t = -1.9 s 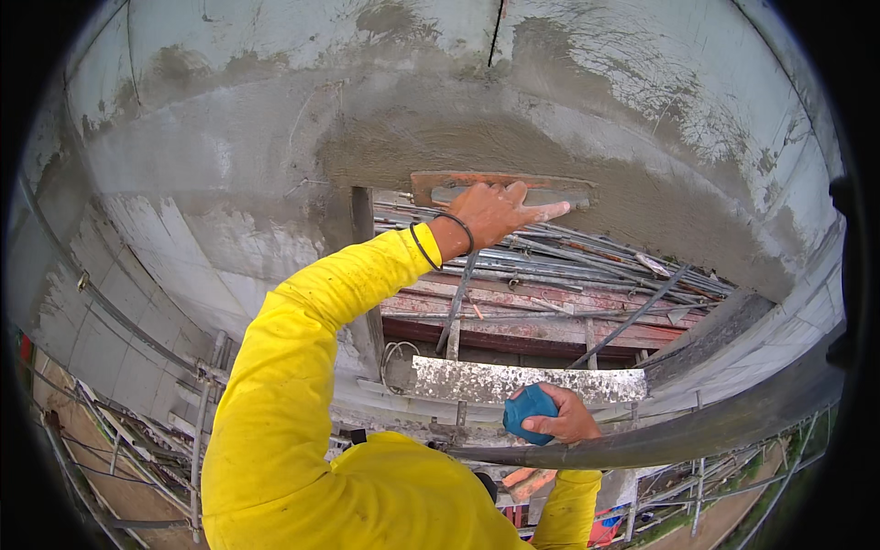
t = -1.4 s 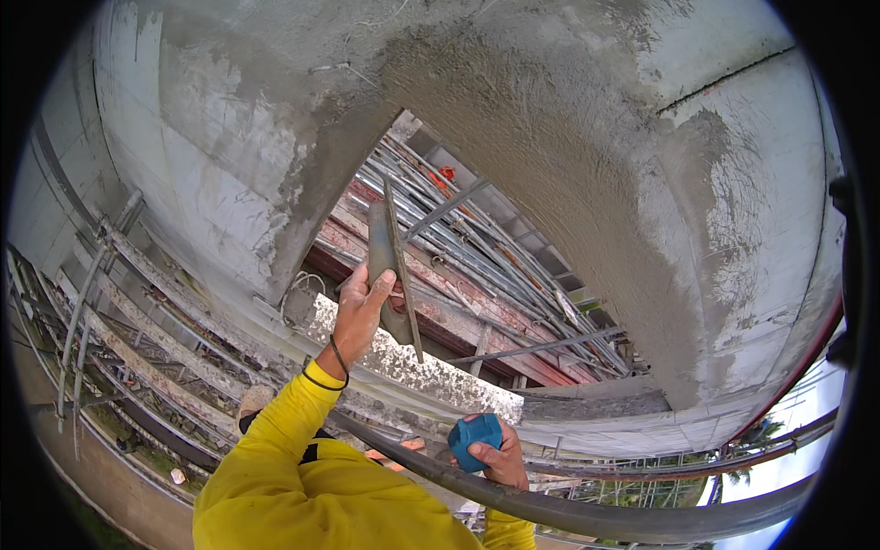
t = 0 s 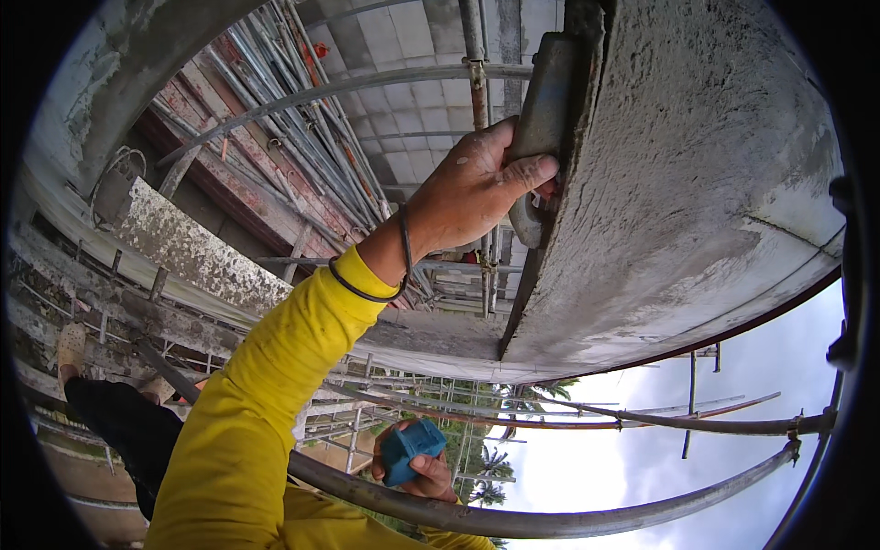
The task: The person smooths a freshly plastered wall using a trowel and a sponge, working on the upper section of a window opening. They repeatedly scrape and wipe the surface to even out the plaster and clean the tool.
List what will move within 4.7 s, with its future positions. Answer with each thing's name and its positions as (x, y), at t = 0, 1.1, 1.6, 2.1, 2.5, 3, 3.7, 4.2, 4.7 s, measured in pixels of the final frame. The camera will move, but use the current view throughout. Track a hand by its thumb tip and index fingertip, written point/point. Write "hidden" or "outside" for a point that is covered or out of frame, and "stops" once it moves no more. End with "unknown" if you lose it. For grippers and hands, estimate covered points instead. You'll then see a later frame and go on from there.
plastering trowel: (557, 158) (533, 92) (523, 99) (450, 275) (368, 241) (568, 79) (640, 168) (565, 260) (565, 257)
blue sponge: (411, 450) (388, 446) (388, 448) (396, 441) (372, 486) (369, 473) (382, 470) (370, 427) (388, 467)
left hand: (555, 171)/(557, 158) (543, 134)/(548, 123) (546, 126)/(540, 117) (442, 287)/(434, 273) (317, 270)/(399, 244) (534, 40)/(556, 132) (623, 167)/(636, 186) (567, 254)/(572, 270) (571, 238)/(559, 273)
right hand: (419, 459)/(397, 427) (392, 448)/(375, 421) (392, 452)/(375, 423) (401, 447)/(385, 415) (376, 508)/(348, 470) (378, 507)/(346, 444) (397, 504)/(370, 433) (369, 454)/(351, 426) (384, 506)/(362, 458)

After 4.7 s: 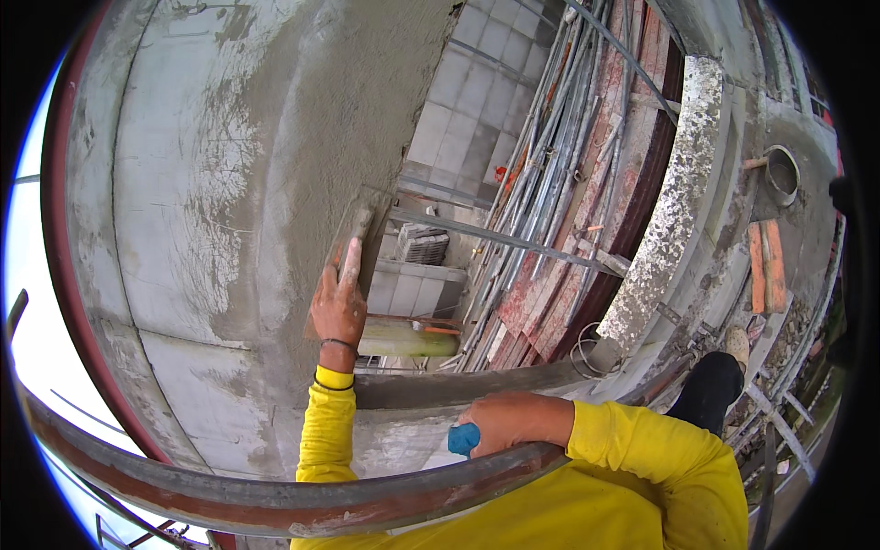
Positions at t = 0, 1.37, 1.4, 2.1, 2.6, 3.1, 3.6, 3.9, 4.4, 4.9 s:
plastering trowel: (349, 258) (359, 248) (358, 270) (344, 334) (355, 289) (358, 307) (346, 345) (343, 356) (355, 364) (380, 326)
blue sponge: (463, 439) (463, 443) (463, 443) (463, 447) (489, 435) (515, 422) (520, 422) (515, 426) (526, 432) (530, 433)
left hand: (346, 284)/(354, 241) (360, 264)/(366, 222) (356, 291)/(360, 254) (349, 344)/(345, 319) (361, 306)/(360, 272) (375, 306)/(365, 269) (357, 349)/(349, 320) (354, 358)/(333, 336) (381, 355)/(350, 370) (416, 330)/(381, 336)
right hand: (476, 459)/(470, 438) (478, 461)/(476, 442) (478, 460)/(475, 441) (481, 465)/(469, 445) (495, 445)/(478, 428) (506, 449)/(508, 412) (514, 444)/(517, 411) (514, 451)/(514, 422) (525, 454)/(525, 428) (531, 455)/(530, 430)

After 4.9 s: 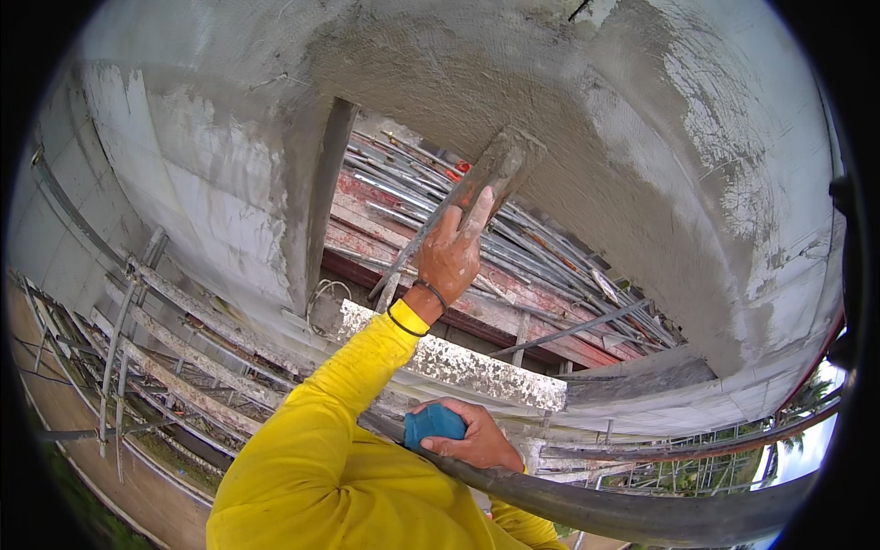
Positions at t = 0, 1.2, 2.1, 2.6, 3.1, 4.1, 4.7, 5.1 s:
plastering trowel: (484, 186) (504, 277) (476, 82) (480, 172) (386, 85) (477, 141) (462, 132) (579, 299)
blue sponge: (433, 428) (498, 422) (462, 413) (460, 411) (464, 413) (467, 419) (461, 415) (504, 422)
left hand: (472, 231)/(477, 191) (503, 298)/(499, 286) (459, 110)/(503, 75) (464, 186)/(517, 181) (384, 118)/(364, 82) (477, 185)/(456, 153) (471, 174)/(452, 150) (569, 316)/(577, 286)
right hand: (422, 445)/(417, 414) (489, 422)/(498, 401) (453, 421)/(454, 394) (450, 419)/(449, 389) (456, 417)/(459, 387) (458, 425)/(460, 398) (453, 424)/(452, 396) (496, 430)/(501, 402)

